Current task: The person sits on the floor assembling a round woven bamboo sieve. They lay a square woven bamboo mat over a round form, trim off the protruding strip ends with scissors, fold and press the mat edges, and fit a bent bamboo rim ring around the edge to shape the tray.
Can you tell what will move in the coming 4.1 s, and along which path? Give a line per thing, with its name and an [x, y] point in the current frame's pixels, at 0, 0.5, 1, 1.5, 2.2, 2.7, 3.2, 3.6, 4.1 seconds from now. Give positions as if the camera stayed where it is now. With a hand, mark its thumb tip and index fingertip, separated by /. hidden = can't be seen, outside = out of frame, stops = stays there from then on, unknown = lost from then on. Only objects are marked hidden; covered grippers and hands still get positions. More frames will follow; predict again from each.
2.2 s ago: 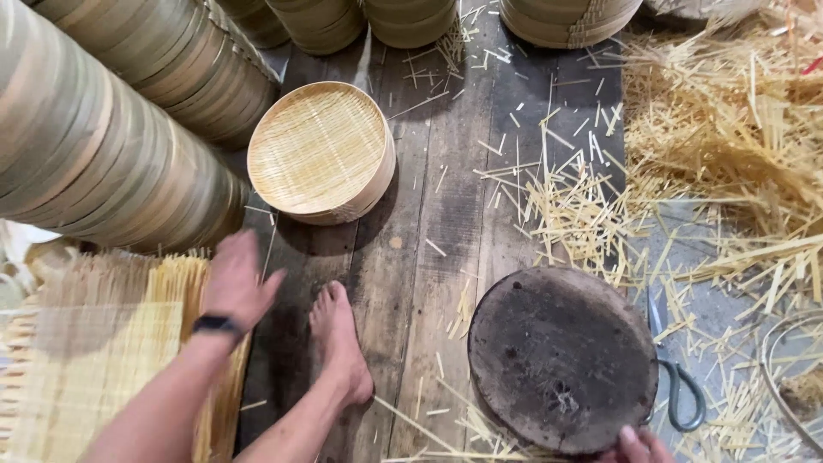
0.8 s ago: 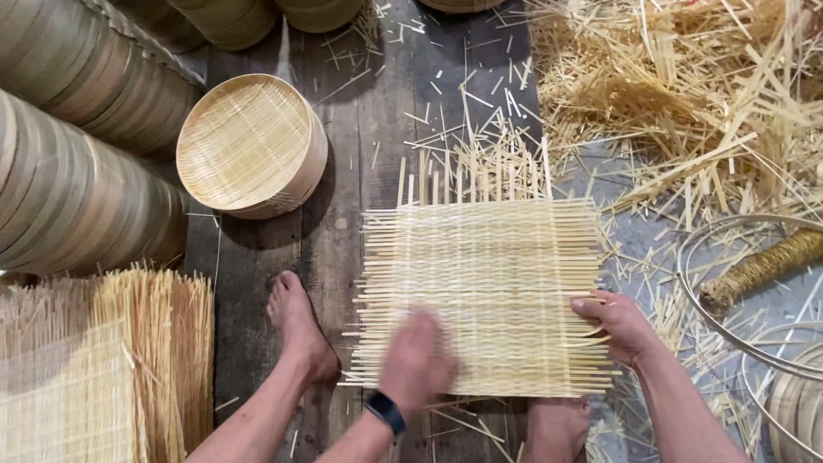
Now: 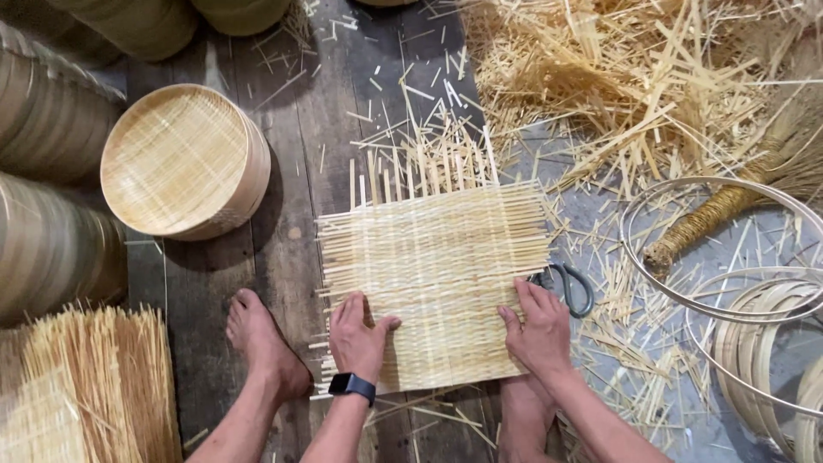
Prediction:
thin bamboo rim ring: [723, 247] [723, 247] [645, 248] [456, 280] [433, 265] [437, 286] [432, 276] [436, 295] [435, 286]
left hand: [397, 325]/[359, 299] [437, 369]/[454, 316] [435, 241]/[440, 245] [336, 276]/[356, 272] [326, 280]/[337, 283] [321, 276]/[331, 297] [325, 286]/[339, 281] [355, 299]/[347, 287] [353, 293]/[351, 279]
right hand: [502, 309]/[518, 279] [658, 284]/[681, 268] [685, 361]/[664, 347] [565, 220]/[555, 192] [539, 232]/[520, 228] [548, 228]/[539, 263] [530, 259]/[514, 259] [512, 275]/[516, 260] [513, 268]/[519, 258]

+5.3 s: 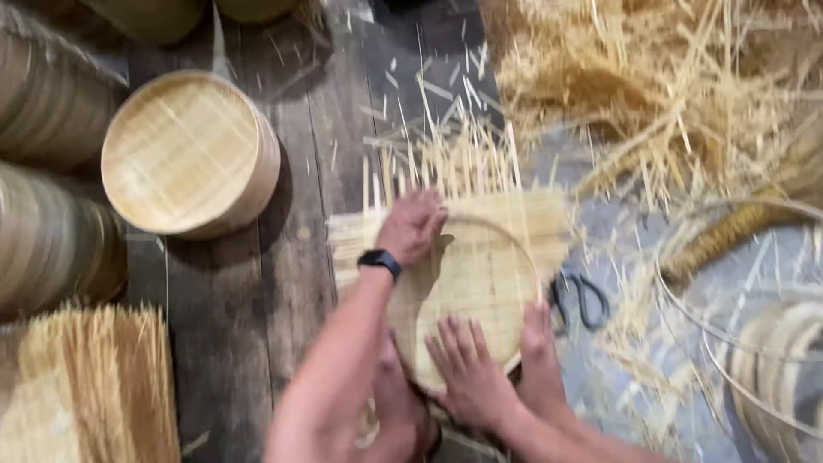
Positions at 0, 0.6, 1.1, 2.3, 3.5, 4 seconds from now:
woven bamboo mat: [460, 286] [454, 290] [453, 300] [435, 246] [462, 298] [462, 303]
thin bamboo rim ring: [460, 306] [454, 307] [452, 308] [435, 247] [455, 299] [461, 304]
left hand: [444, 217]/[445, 206] [446, 210]/[441, 218] [441, 212]/[427, 227] [318, 229]/[325, 245] [376, 280]/[337, 271] [253, 275]/[252, 290]
right hand: [430, 393]/[430, 334] [462, 216]/[461, 208] [492, 226]/[499, 244] [590, 193]/[608, 203] [561, 277]/[566, 253] [473, 303]/[462, 254]

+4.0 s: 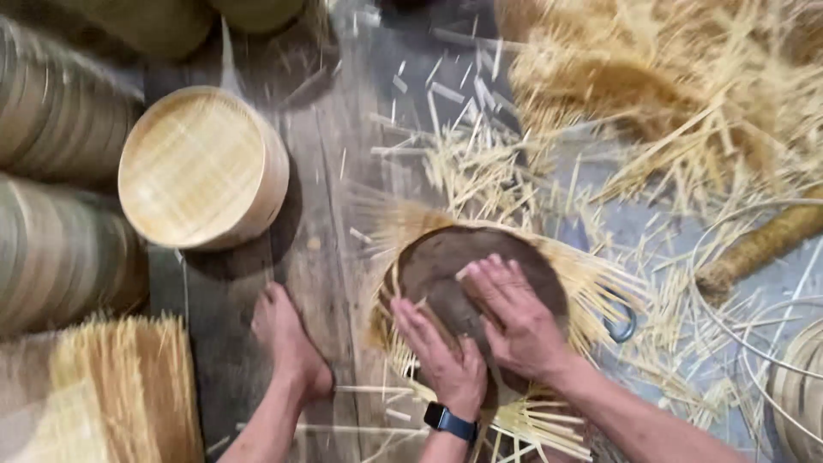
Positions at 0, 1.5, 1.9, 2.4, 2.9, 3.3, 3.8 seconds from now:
thin bamboo rim ring: [477, 313] [463, 300] [473, 303] [474, 302] [489, 300] [491, 304] [485, 307]
dark round wooden form: [477, 309] [463, 300] [475, 303] [477, 301] [492, 300] [495, 303] [489, 307]
scissors with dark handles: [612, 313] [574, 271] [592, 275] [595, 261] [617, 255] [626, 267] [615, 283]
left hand: [271, 284]/[272, 297] [495, 322]/[485, 264] [493, 337]/[506, 277] [516, 345]/[502, 300] [524, 348]/[505, 323] [516, 347]/[490, 334] [542, 312]/[474, 265]
right hand: [487, 314]/[474, 265] [592, 295]/[607, 289] [594, 295]/[614, 294] [589, 288]/[614, 284] [597, 282]/[614, 266] [605, 289]/[622, 270] [575, 293]/[583, 273]

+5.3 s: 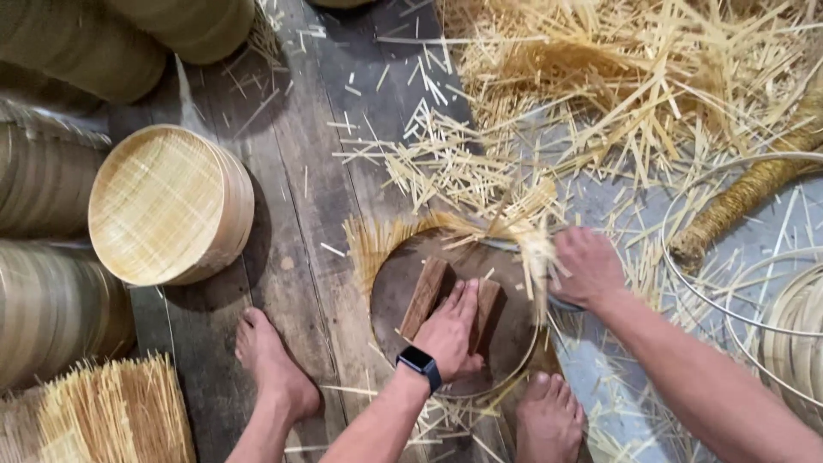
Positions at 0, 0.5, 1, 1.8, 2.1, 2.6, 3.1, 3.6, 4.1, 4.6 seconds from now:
thin bamboo rim ring: [454, 311] [451, 312] [450, 315] [452, 315] [450, 312] [450, 315] [449, 315] [451, 322] [458, 326] [446, 325]
dark round wooden form: [454, 311] [451, 312] [450, 314] [452, 315] [450, 312] [450, 316] [449, 315] [451, 322] [457, 327] [445, 327]
scissors with dark handles: [534, 257] [541, 265] [562, 277] [524, 260] [520, 252] [522, 260] [526, 254] [518, 255] [625, 231] [588, 282]
left hand: [477, 363]/[466, 282] [457, 355]/[474, 295] [440, 369]/[469, 321] [480, 286]/[414, 277] [480, 293]/[419, 271] [493, 292]/[418, 270] [494, 311]/[431, 267] [499, 328]/[444, 271] [456, 268]/[441, 245] [474, 246]/[466, 241]
right hand: [548, 273]/[565, 241] [559, 271]/[570, 256] [579, 281]/[583, 262] [562, 274]/[570, 259] [560, 292]/[561, 271] [551, 288]/[575, 267] [568, 256]/[566, 251] [551, 250]/[554, 254] [628, 253]/[646, 234] [524, 312]/[530, 307]

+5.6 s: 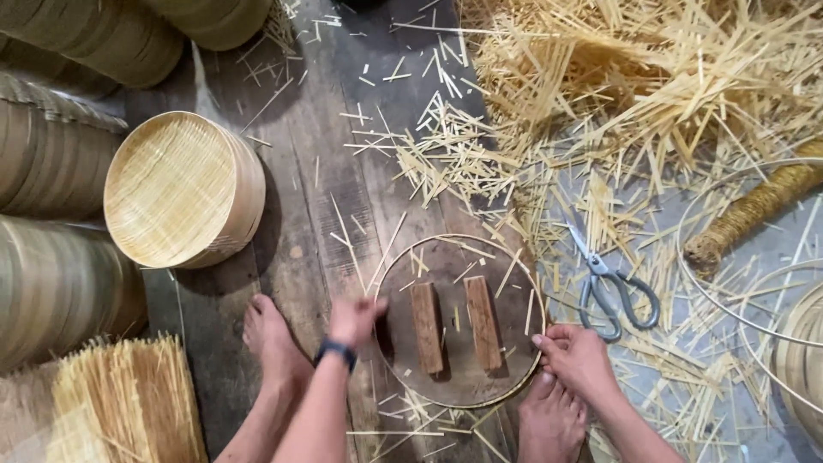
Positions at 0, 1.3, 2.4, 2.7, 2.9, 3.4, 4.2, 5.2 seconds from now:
woven bamboo mat: hidden hidden [361, 236] [415, 294] [434, 307] [427, 255] [161, 193] [173, 188]
thin bamboo rim ring: [459, 322] [435, 288] [361, 236] [415, 294] [434, 307] [427, 255] [161, 193] [173, 188]
dark round wooden form: [459, 322] [436, 296] [507, 299] [509, 272] [453, 312] stops
woven bamboo mat: [54, 427] [54, 427] [54, 427] [54, 427] [54, 427] [54, 427] [54, 427] outside
left hand: [383, 301]/[377, 300] [403, 363]/[371, 321] [239, 210]/[272, 246] [320, 243]/[307, 253] [356, 249]/[352, 249] [439, 362]/[446, 330] [200, 253]/[201, 231] [245, 308]/[255, 306]
right hand: [537, 339]/[544, 344] [506, 313]/[525, 281] [527, 371]/[514, 346] [512, 369]/[500, 343] [515, 399]/[499, 384] [518, 361]/[508, 351] [551, 357]/[546, 352] [518, 351]/[509, 345]

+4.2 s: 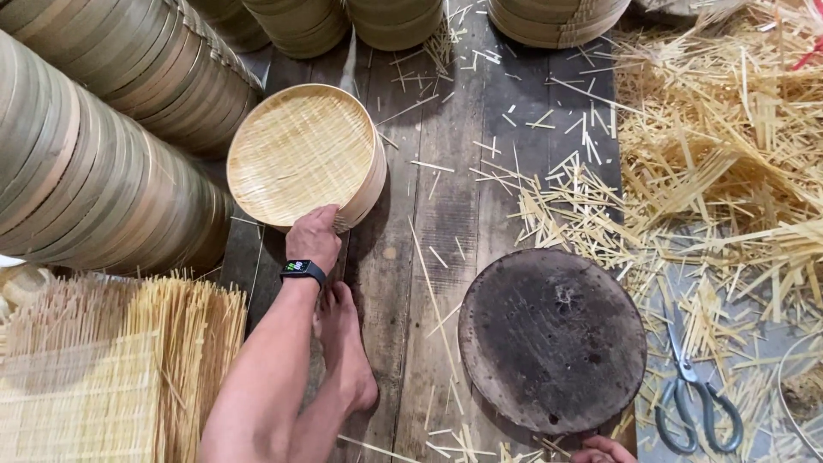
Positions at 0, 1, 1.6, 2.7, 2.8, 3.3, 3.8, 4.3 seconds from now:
woven bamboo mat: [80, 392] [51, 432] outside [575, 350] [574, 353] [563, 337] [572, 347] [585, 346]
thin bamboo rim ring: [804, 392] [804, 392] [804, 392] [804, 392] [804, 392] [804, 392] outside [654, 322]
left hand: [327, 226]/[336, 206] [348, 295]/[346, 294] [349, 293]/[341, 292] [520, 373]/[487, 328] [508, 367]/[473, 319] [542, 431]/[576, 366] [565, 459]/[577, 378] [509, 291]/[535, 294]
right hand: [594, 448]/[587, 440] [591, 435]/[579, 424] [600, 441]/[587, 428] [676, 375]/[673, 368] [676, 376]/[671, 365] [668, 368]/[664, 360] outside outside/[816, 435]

